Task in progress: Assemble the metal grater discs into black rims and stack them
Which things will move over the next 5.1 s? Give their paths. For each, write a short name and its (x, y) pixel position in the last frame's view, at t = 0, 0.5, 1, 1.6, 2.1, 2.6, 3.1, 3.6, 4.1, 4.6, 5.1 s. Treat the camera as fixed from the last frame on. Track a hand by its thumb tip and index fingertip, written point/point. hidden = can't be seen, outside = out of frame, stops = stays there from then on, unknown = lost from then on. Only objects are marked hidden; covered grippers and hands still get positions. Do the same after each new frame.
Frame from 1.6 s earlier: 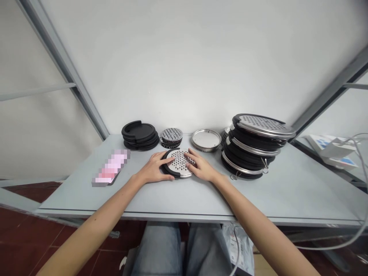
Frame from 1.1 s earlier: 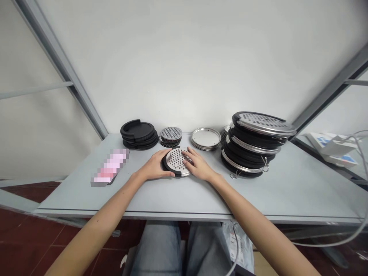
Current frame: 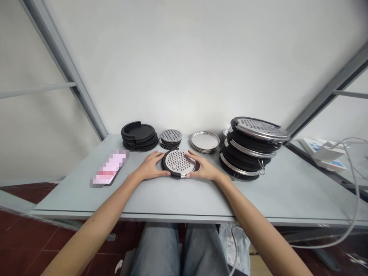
grater disc with black rim: (180, 163) (178, 162) (178, 163) (178, 163) (177, 165) (177, 163) (178, 160) (176, 158) stops
left hand: (169, 174)/(166, 152) (170, 176)/(168, 150) (170, 177)/(170, 150) (172, 179)/(170, 149) (171, 181)/(174, 154) (172, 179)/(173, 155) (172, 174)/(175, 156) (171, 166)/(173, 154) (169, 160)/(170, 153) stops
right hand: (187, 177)/(185, 153) (184, 177)/(186, 149) (184, 177)/(184, 152) (183, 177)/(185, 150) (183, 178)/(182, 154) (182, 173)/(182, 155) (183, 169)/(182, 154) (185, 166)/(183, 152) (189, 157)/(189, 148) (188, 159)/(186, 152) (188, 160)/(187, 149)

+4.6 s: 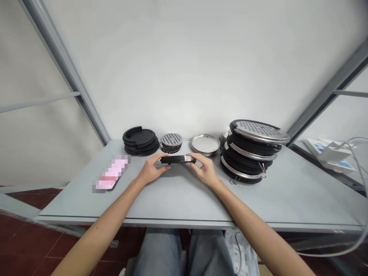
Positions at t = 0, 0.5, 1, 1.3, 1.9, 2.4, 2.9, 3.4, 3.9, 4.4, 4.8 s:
grater disc with black rim: (178, 159) (177, 161) (179, 162) (181, 167) (184, 169) (201, 173) (206, 172) (208, 172) (212, 172) (216, 173) (219, 172)
tall stack of large rimmed graters: (253, 151) (253, 151) (253, 151) (253, 151) (253, 151) (253, 151) (256, 153) (257, 152) (264, 152) (269, 153) (274, 154)
left hand: (169, 166)/(169, 156) (168, 164)/(169, 158) (170, 169)/(175, 165) (175, 176)/(179, 170) (179, 182)/(180, 165) (202, 187)/(199, 170) (206, 187)/(202, 168) (209, 187)/(204, 169) (215, 187)/(209, 170) (220, 188)/(213, 170) (224, 188)/(218, 168)
right hand: (188, 164)/(186, 156) (188, 165)/(188, 153) (195, 170)/(187, 155) (191, 174)/(181, 168) (189, 168)/(187, 163) (196, 167)/(191, 165) (202, 162)/(198, 160) (204, 159)/(201, 157) (206, 158)/(203, 156) (210, 154)/(207, 153) (220, 149)/(213, 150)

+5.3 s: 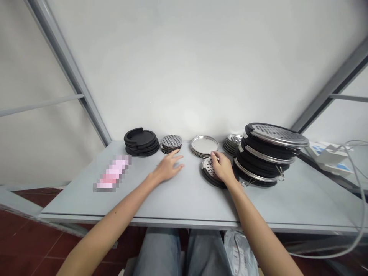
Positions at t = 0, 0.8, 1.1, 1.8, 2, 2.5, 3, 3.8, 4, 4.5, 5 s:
shallow round metal tray: (204, 145) (204, 144) (204, 144) (177, 159) (174, 164) stops
thin spiked metal grater disc: (171, 141) (171, 141) (171, 141) (171, 141) (171, 141) (171, 141) (172, 140) (173, 139) (172, 139) (173, 140) (177, 152)
left hand: (183, 166)/(184, 158) (168, 158)/(170, 160) (170, 159)/(171, 160) (159, 148)/(164, 150) (163, 152)/(166, 153) (171, 146)/(172, 142) (176, 146)/(176, 142) (173, 138)/(176, 135) (172, 136)/(173, 135) (166, 146)/(167, 148) (164, 159)/(165, 159)
right hand: (212, 154)/(210, 153) (202, 153)/(199, 151) (204, 148)/(200, 148) (186, 160)/(181, 161) (179, 173)/(174, 174) (178, 170)/(176, 173) (178, 171)/(177, 173) (178, 169)/(176, 171) (177, 169)/(175, 171) (188, 154)/(186, 150) (189, 151)/(187, 145)

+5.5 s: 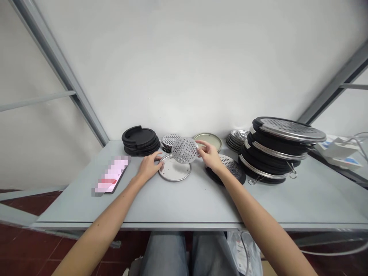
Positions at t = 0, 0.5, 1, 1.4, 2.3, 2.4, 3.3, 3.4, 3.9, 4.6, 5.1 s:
shallow round metal tray: (175, 169) (178, 170) (177, 171) (177, 170) (176, 169) (177, 169) (176, 170) (176, 170) (175, 170) (181, 173) (181, 172)
thin spiked metal grater disc: (185, 150) (180, 164) (176, 166) (177, 166) (177, 168) (177, 169) (177, 169) (177, 169) (176, 170) (181, 173) (181, 173)
left hand: (162, 162)/(163, 153) (166, 158)/(166, 153) (177, 177)/(175, 154) (178, 179)/(176, 155) (177, 179)/(177, 161) (177, 178)/(177, 162) (178, 179)/(177, 163) (178, 181)/(178, 163) (174, 179)/(174, 159) (177, 187)/(179, 160) unknown
right hand: (197, 149)/(194, 143) (191, 157)/(186, 153) (187, 159)/(183, 158) (186, 160)/(183, 155) (187, 159)/(185, 150) (186, 160)/(185, 151) (185, 162)/(183, 155) (185, 161)/(183, 154) (185, 161)/(183, 157) (182, 163)/(181, 158) (180, 165)/(181, 159)

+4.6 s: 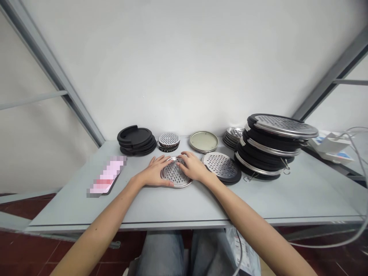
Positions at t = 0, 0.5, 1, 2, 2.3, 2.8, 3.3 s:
shallow round metal tray: (177, 172) (176, 171) (177, 173) (177, 172) (177, 171) (177, 172) (177, 164)
thin spiked metal grater disc: (177, 172) (177, 172) (177, 173) (177, 172) (177, 172) (177, 173) (177, 163)
right hand: (178, 162)/(177, 157) (176, 164)/(177, 158) (174, 164)/(176, 158) (173, 165)/(175, 160) (173, 164)/(174, 161) (175, 159)/(175, 160) (194, 144)/(192, 145)

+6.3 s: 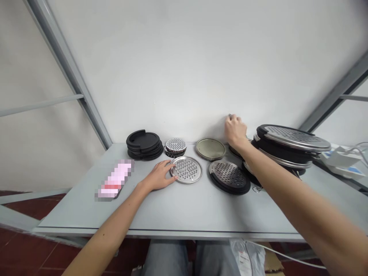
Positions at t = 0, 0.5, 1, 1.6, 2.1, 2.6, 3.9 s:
shallow round metal tray: (186, 169) (188, 171) (188, 171) (188, 171) (189, 173) (187, 172) (186, 179)
perforated round metal lid: (235, 127) (189, 143) (194, 153) (189, 154) (188, 163) (188, 166) (187, 173)
left hand: (177, 177)/(176, 165) (177, 173)/(170, 151) (177, 173)/(170, 148) (177, 171)/(168, 147) (179, 176)/(173, 155) (180, 180)/(176, 160) (181, 190)/(182, 167)
right hand: (230, 124)/(226, 122) (203, 142)/(201, 137) (205, 149)/(204, 143) (202, 151)/(201, 144) (198, 158)/(196, 160) (194, 161)/(198, 165) (193, 164)/(195, 168)

